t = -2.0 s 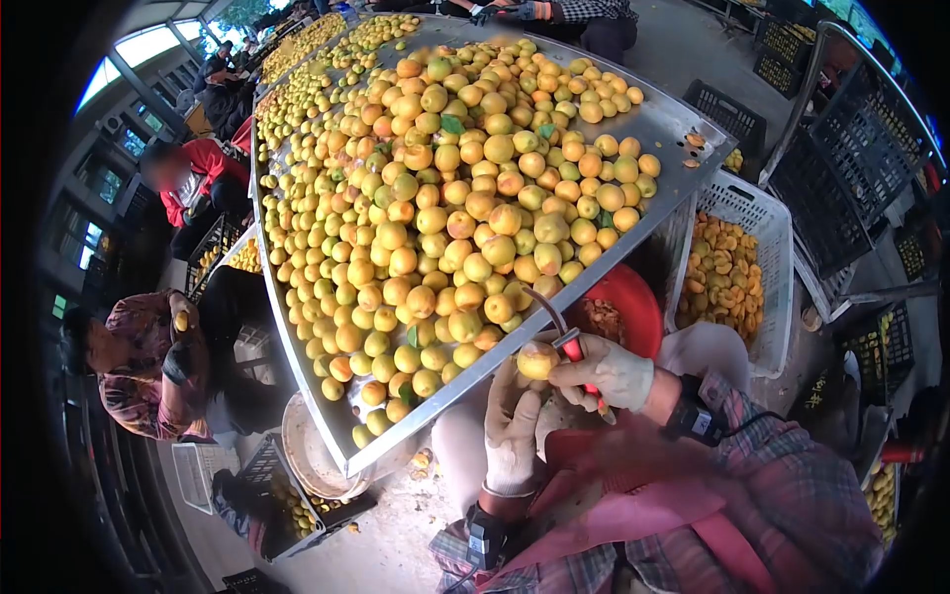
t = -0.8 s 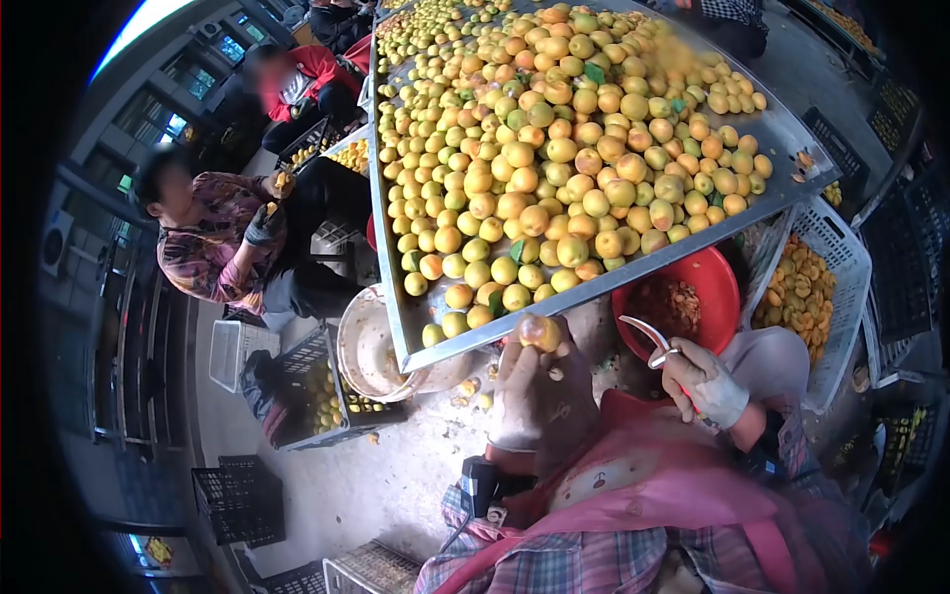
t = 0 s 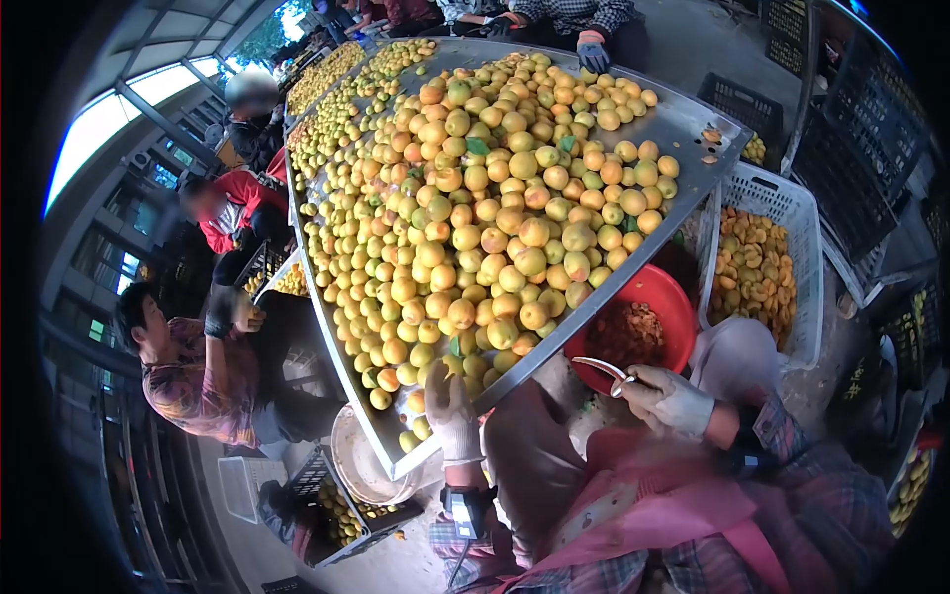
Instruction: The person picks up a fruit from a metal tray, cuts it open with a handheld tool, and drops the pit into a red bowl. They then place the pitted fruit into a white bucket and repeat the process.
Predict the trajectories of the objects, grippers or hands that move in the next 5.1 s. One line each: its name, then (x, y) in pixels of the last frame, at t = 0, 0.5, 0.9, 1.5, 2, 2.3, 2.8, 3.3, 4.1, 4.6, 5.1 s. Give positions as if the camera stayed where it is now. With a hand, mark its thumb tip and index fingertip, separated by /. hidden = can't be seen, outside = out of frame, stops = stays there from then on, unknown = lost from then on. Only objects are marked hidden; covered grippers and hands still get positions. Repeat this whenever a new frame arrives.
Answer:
curved pitting knife with red handle: (623, 382) (652, 357) (666, 359) (634, 417) (649, 422) (648, 425) (635, 436) (629, 430) (622, 433) (610, 451) (601, 441)
yellow-orange apricot: hidden hidden (470, 319) (563, 420) (589, 429) (592, 427) (589, 430) (584, 435) (587, 433) (564, 437) (549, 442)
left hand: (457, 380)/(439, 362) (476, 316)/(464, 291) (477, 321)/(462, 306) (579, 440)/(553, 395) (605, 449)/(584, 408) (605, 444)/(586, 408) (606, 444)/(585, 412) (596, 454)/(580, 415) (593, 455)/(582, 419) (580, 454)/(555, 428) (560, 456)/(546, 431)
right hand: (622, 383)/(626, 399) (656, 361)/(656, 380) (669, 363)/(660, 381) (638, 426)/(637, 435) (651, 438)/(655, 430) (653, 438)/(652, 431) (641, 441)/(640, 458) (634, 448)/(635, 443) (627, 436)/(617, 453) (614, 445)/(610, 476) (601, 454)/(606, 439)

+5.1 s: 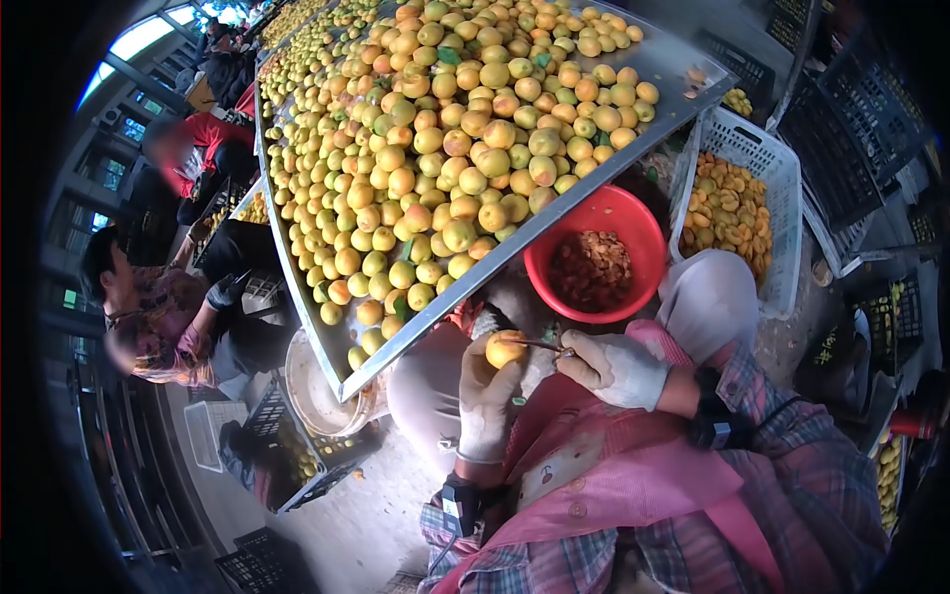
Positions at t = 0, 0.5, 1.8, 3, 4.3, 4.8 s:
curved pitting knife with red handle: (563, 350) (549, 349) (540, 347) (569, 339) (534, 317) (539, 324)
yellow-orange apricot: (505, 349) (506, 348) (510, 354) (507, 346) (530, 354) (521, 349)
left hand: (516, 365)/(502, 338) (517, 361)/(503, 340) (505, 358)/(513, 344) (503, 365)/(511, 332) (520, 371)/(559, 353) (521, 360)/(527, 333)
right hand: (562, 366)/(569, 350) (553, 363)/(567, 349) (553, 363)/(562, 354) (568, 348)/(567, 357) (545, 359)/(533, 316) (549, 328)/(532, 354)

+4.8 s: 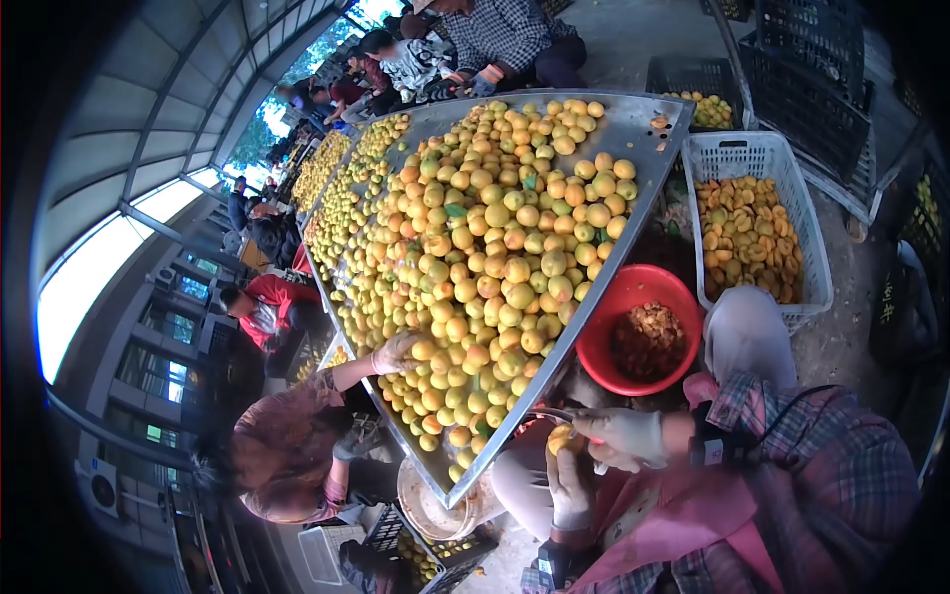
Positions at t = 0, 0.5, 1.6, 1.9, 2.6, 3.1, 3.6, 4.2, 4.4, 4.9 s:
curved pitting knife with red handle: (573, 420) (590, 415) (607, 428) (608, 433) (598, 445) (591, 436) (599, 430) stops
yellow-orange apricot: (566, 441) (545, 440) (556, 442) (553, 446) (555, 446) (562, 439) (569, 431) stops
left hand: (564, 449)/(571, 427) (553, 454)/(541, 417) (576, 457)/(549, 426) (574, 456)/(548, 430) (574, 460)/(557, 427) (543, 449)/(571, 414) (555, 441)/(570, 412) (559, 434)/(573, 416) (538, 435)/(578, 415) (572, 432)/(572, 417)
right hand: (580, 421)/(573, 443) (590, 418)/(580, 426) (609, 444)/(600, 433) (611, 447)/(602, 440) (600, 459)/(584, 426) (599, 451)/(584, 410) (597, 444)/(581, 403) (602, 447)/(584, 414) (591, 442)/(577, 401) (592, 439)/(576, 399)

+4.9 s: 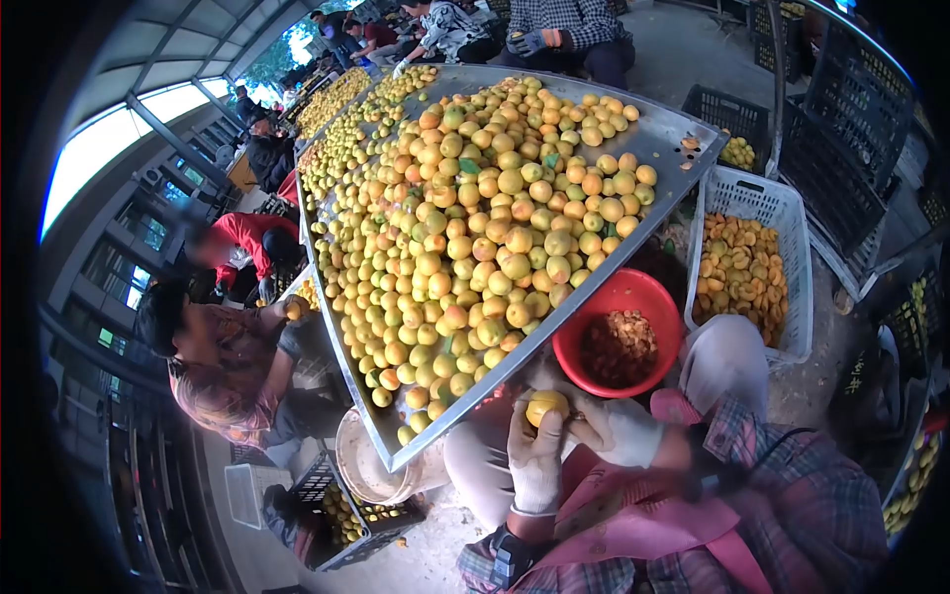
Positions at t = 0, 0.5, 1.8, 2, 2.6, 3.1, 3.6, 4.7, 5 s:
curved pitting knife with red handle: (574, 414) (581, 412) (575, 413) (581, 412) (590, 425) (595, 442) (603, 453) (634, 388) (760, 286)
yellow-orange apricot: (546, 408) (550, 407) (546, 408) (550, 407) (563, 420) (567, 442) (578, 452) (561, 430) (560, 427)
left hand: (554, 415)/(553, 400) (567, 415)/(554, 396) (549, 414)/(550, 397) (569, 414)/(537, 396) (579, 426)/(560, 405) (582, 448)/(571, 423) (588, 465)/(583, 433) (579, 442)/(556, 410) (573, 439)/(552, 407)
right hand: (569, 427)/(562, 383) (578, 429)/(563, 397) (572, 425)/(566, 378) (577, 422)/(566, 380) (576, 442)/(547, 393) (581, 462)/(547, 425) (584, 477)/(560, 436) (614, 395)/(608, 357) (753, 260)/(744, 256)

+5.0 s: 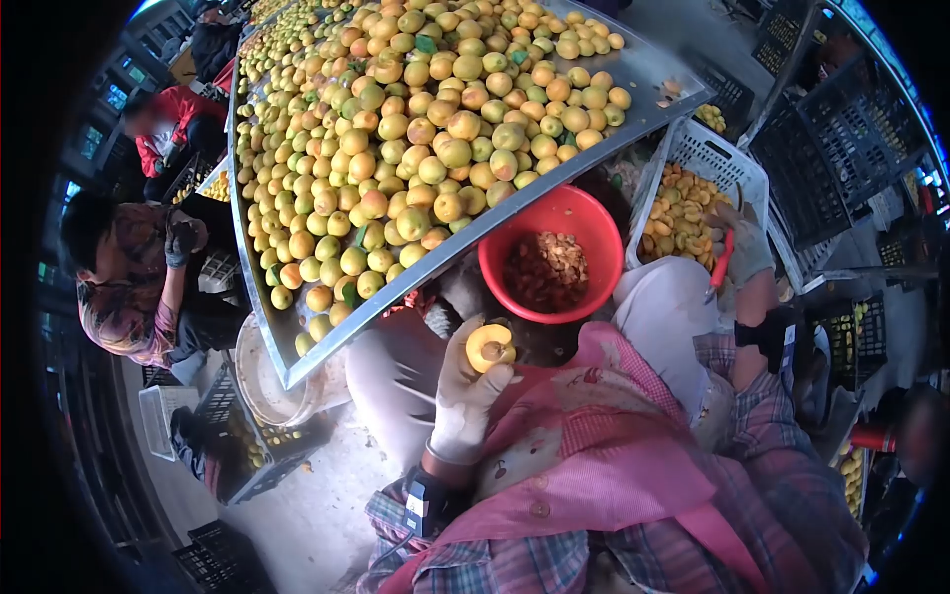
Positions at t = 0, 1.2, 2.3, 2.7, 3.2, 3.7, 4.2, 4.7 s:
curved pitting knife with red handle: (730, 238) (588, 296) (575, 277) (599, 270) (526, 333) (564, 255) (526, 314) (676, 245)
yellow-orange apricot: (490, 347) (507, 360) (533, 384) (529, 370) (503, 334) (485, 327) (483, 325) (669, 201)
left hand: (507, 365)/(481, 322) (541, 372)/(522, 345) (564, 402)/(552, 367) (567, 402)/(540, 349) (497, 342)/(499, 320) (488, 328)/(488, 310) (488, 327)/(490, 308) (482, 310)/(491, 301)
right hand: (729, 209)/(720, 203) (534, 288)/(545, 328) (538, 278)/(565, 330) (591, 231)/(592, 273) (503, 351)/(508, 323) (558, 266)/(567, 246) (504, 335)/(504, 338) (675, 221)/(661, 226)

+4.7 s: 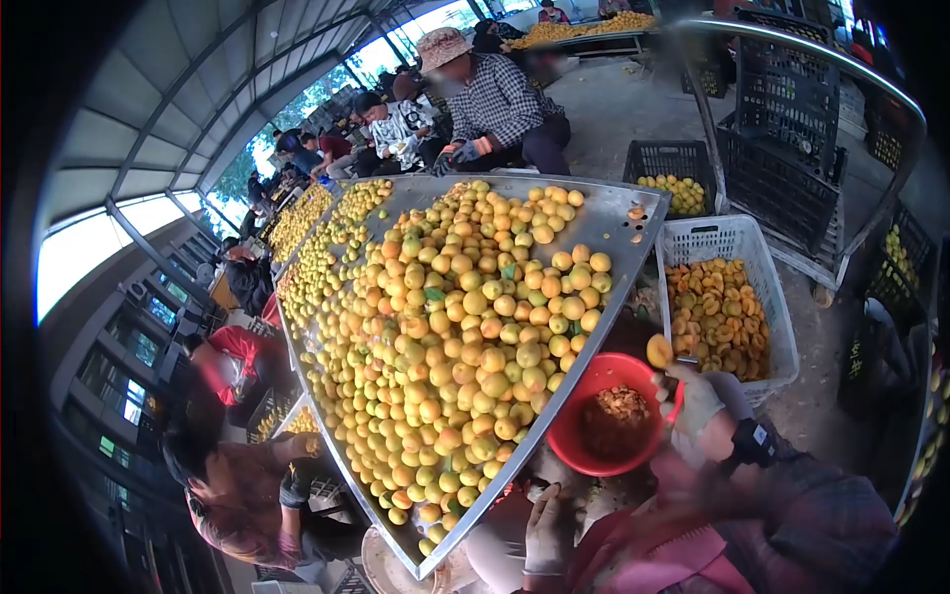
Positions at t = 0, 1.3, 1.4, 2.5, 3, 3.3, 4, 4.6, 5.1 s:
curved pitting knife with red handle: (678, 383) hidden hidden (572, 501) (577, 511) (583, 511) (602, 516) (606, 512) (591, 511)
yellow apricot with red blush: hidden (490, 352) (491, 351) (534, 527) (536, 532) (543, 537) (567, 553) (562, 539) (545, 529)
left hand: (549, 496)/(556, 486) (528, 507)/(539, 497) (527, 508)/(540, 498) (521, 547)/(533, 507) (521, 552)/(530, 511) (526, 557)/(541, 516) (548, 569)/(572, 528) (550, 556)/(559, 518) (545, 545)/(537, 513)
right hand: (670, 365)/(660, 376) (488, 365)/(490, 346) (487, 364)/(489, 344) (575, 508)/(573, 507) (583, 519)/(588, 509) (590, 518)/(592, 508) (618, 521)/(617, 516) (623, 517)/(613, 515) (590, 513)/(601, 516)

